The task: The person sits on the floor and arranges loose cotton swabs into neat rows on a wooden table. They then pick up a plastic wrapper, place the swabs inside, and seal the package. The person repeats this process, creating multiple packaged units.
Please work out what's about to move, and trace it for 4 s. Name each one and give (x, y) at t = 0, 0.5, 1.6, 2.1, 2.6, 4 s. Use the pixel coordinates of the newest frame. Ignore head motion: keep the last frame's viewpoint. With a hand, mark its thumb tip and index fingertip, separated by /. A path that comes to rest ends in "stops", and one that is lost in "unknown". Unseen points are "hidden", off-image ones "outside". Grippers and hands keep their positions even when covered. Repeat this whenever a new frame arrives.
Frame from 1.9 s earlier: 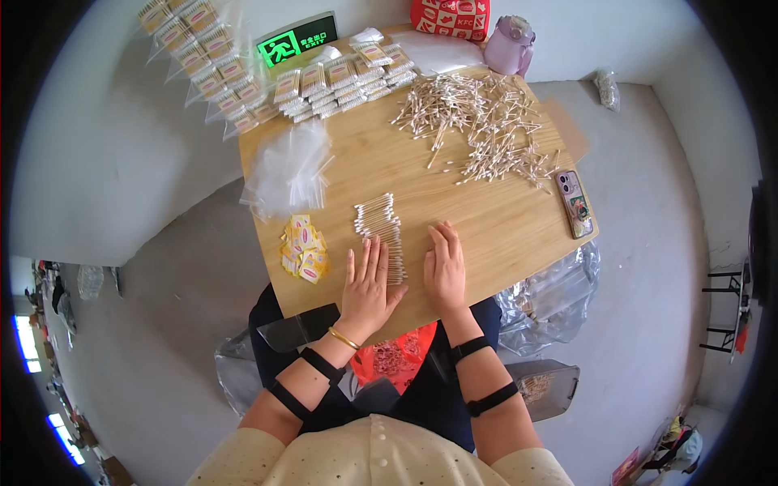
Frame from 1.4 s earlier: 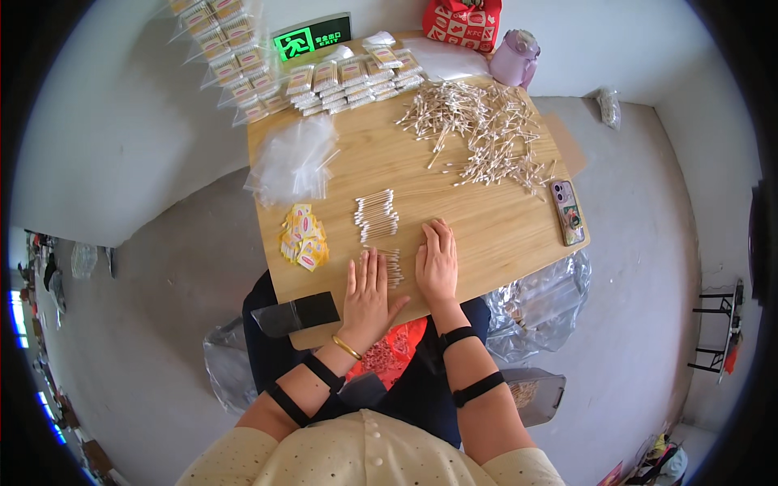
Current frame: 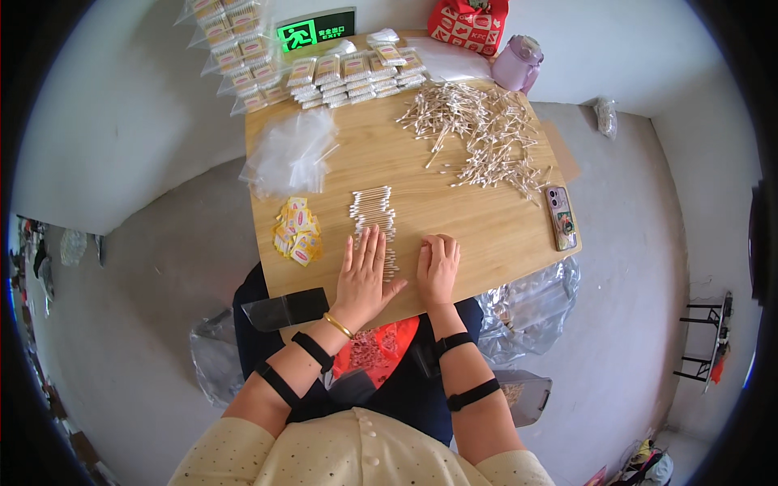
left hand: (405, 281)/(380, 234) (394, 312)/(374, 267) (378, 281)/(373, 268) (375, 296)/(371, 294) (377, 267)/(372, 247) (402, 251)/(374, 207)

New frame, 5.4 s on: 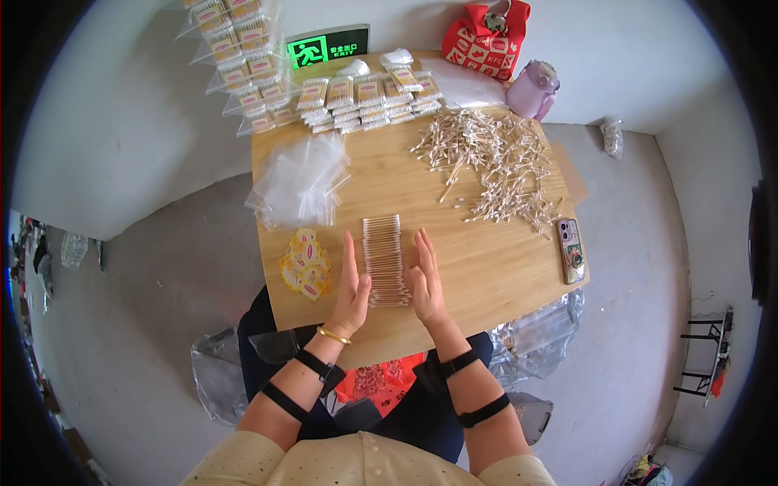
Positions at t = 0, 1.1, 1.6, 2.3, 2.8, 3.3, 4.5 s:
single cotton swab: (446, 191) (446, 191) (447, 190) (389, 204) (383, 205) (398, 208) (390, 206)
single cotton swab: hidden hidden hidden hidden hidden (433, 174) (393, 198)
left hand: (371, 277)/(348, 233) (407, 293)/(380, 246) (399, 246)/(381, 209) (404, 255)/(385, 214) (394, 243)/(374, 203) (394, 235)/(381, 202) (390, 227)/(370, 190)
right hand: (412, 270)/(415, 233) (427, 286)/(435, 259) (459, 196)/(456, 180) (401, 196)/(399, 196) (388, 193)/(385, 193) (439, 183)/(431, 176) (411, 202)/(408, 188)

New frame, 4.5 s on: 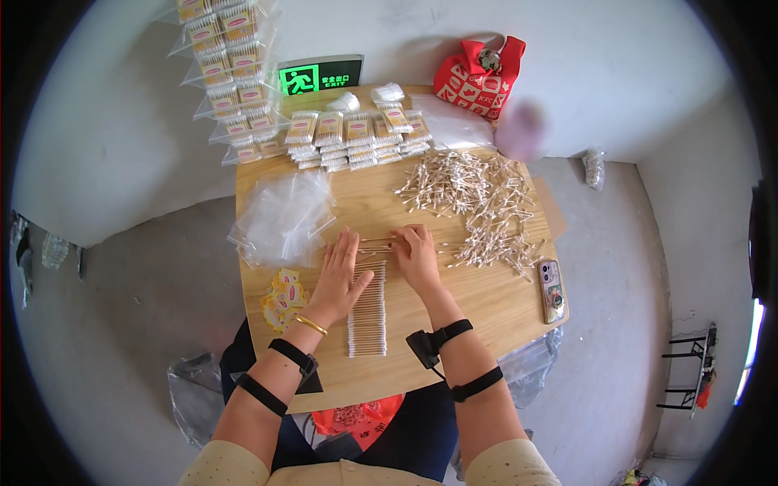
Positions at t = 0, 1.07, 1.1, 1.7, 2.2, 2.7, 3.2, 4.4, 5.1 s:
left hand: (374, 272)/(355, 232) (349, 282)/(344, 249) (346, 286)/(339, 253) (339, 356)/(342, 331) (339, 356)/(345, 334) (339, 357)/(346, 335) (341, 357)/(346, 337) (342, 357)/(349, 338) (363, 364)/(358, 330)
right hand: (394, 245)/(393, 230) (414, 315)/(411, 297) (412, 321)/(410, 302) (378, 375)/(376, 351) (371, 373)/(369, 349) (370, 361)/(367, 341) (371, 354)/(368, 336) (378, 338)/(369, 324) (378, 337)/(372, 327)

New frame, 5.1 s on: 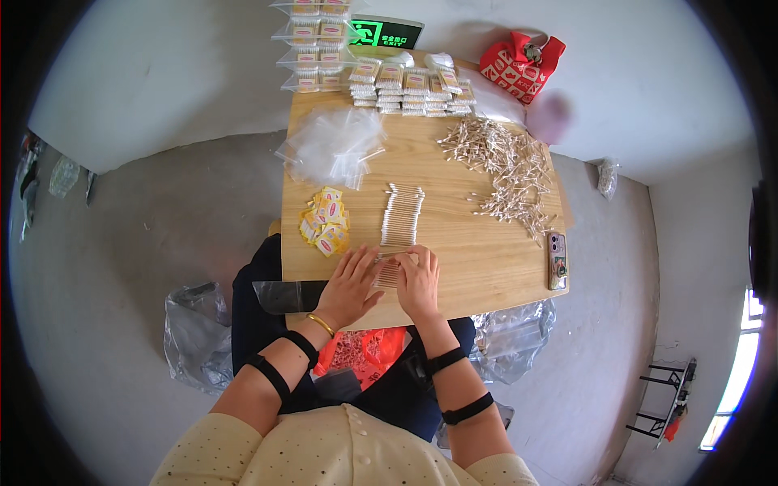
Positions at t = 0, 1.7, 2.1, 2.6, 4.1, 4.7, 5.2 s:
left hand: (382, 293)/(384, 259) (357, 359)/(363, 342) (369, 300)/(356, 265) (385, 296)/(368, 251) (370, 298)/(363, 270) (366, 302)/(361, 274) unknown
right hand: (401, 269)/(397, 258) (385, 360)/(388, 348) (392, 310)/(418, 279) (371, 292)/(397, 258) unknown

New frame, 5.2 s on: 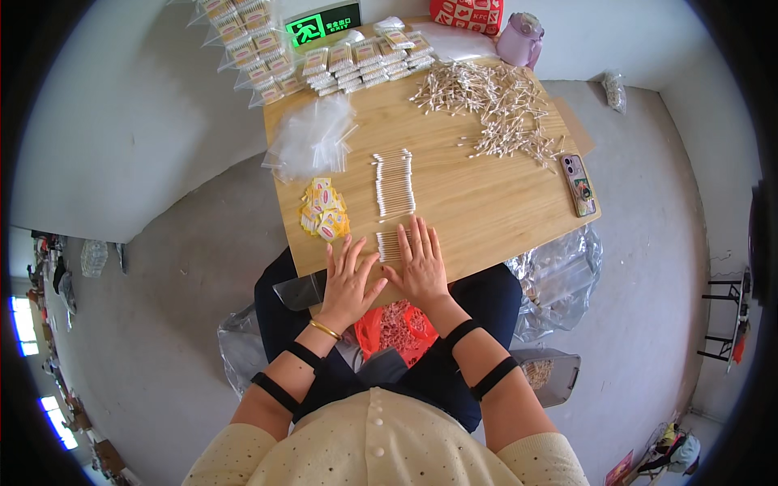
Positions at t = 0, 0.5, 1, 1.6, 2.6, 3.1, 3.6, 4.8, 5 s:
small bunch of cotton swabs: hidden hidden (394, 244) hidden hidden hidden (354, 270) (338, 277) (336, 278)
yellow paper label: hidden hidden hidden (322, 229) (336, 270) (345, 267) (343, 261) (329, 276) (327, 276)
flat black loading card: (320, 286) (320, 286) (333, 282) stops

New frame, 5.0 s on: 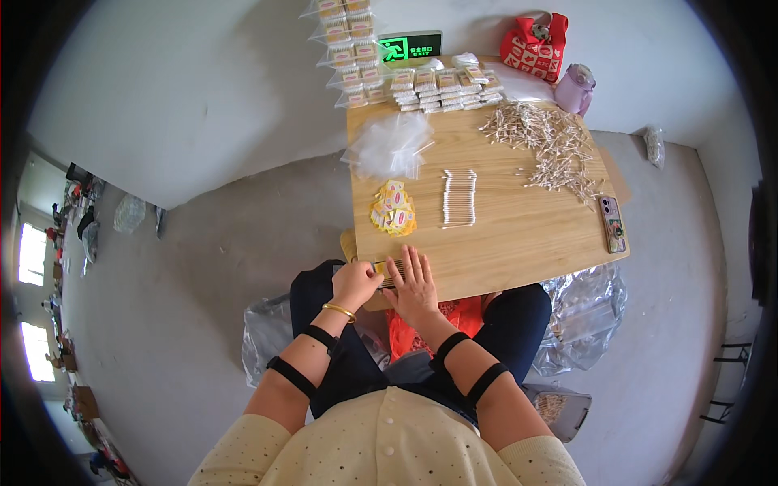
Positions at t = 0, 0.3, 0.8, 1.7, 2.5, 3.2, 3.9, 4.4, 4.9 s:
small bunch of cotton swabs: (390, 273) (381, 273) (381, 275) (364, 278) stops
yellow paper label: (382, 270) (373, 271) (374, 273) (357, 275) stops
left hand: (379, 277)/(370, 279) (376, 276)/(367, 276) (369, 281)/(351, 270) (360, 272)/(333, 256) (457, 247)/(449, 218) (455, 250)/(450, 222) stops
right hand: (383, 291)/(390, 256) (368, 296)/(380, 257) (379, 297)/(395, 255) (423, 274)/(434, 243) (453, 257)/(459, 228) (455, 255)/(460, 226) (462, 236)/(460, 216) (463, 227)/(461, 212) (463, 222)/(460, 212)

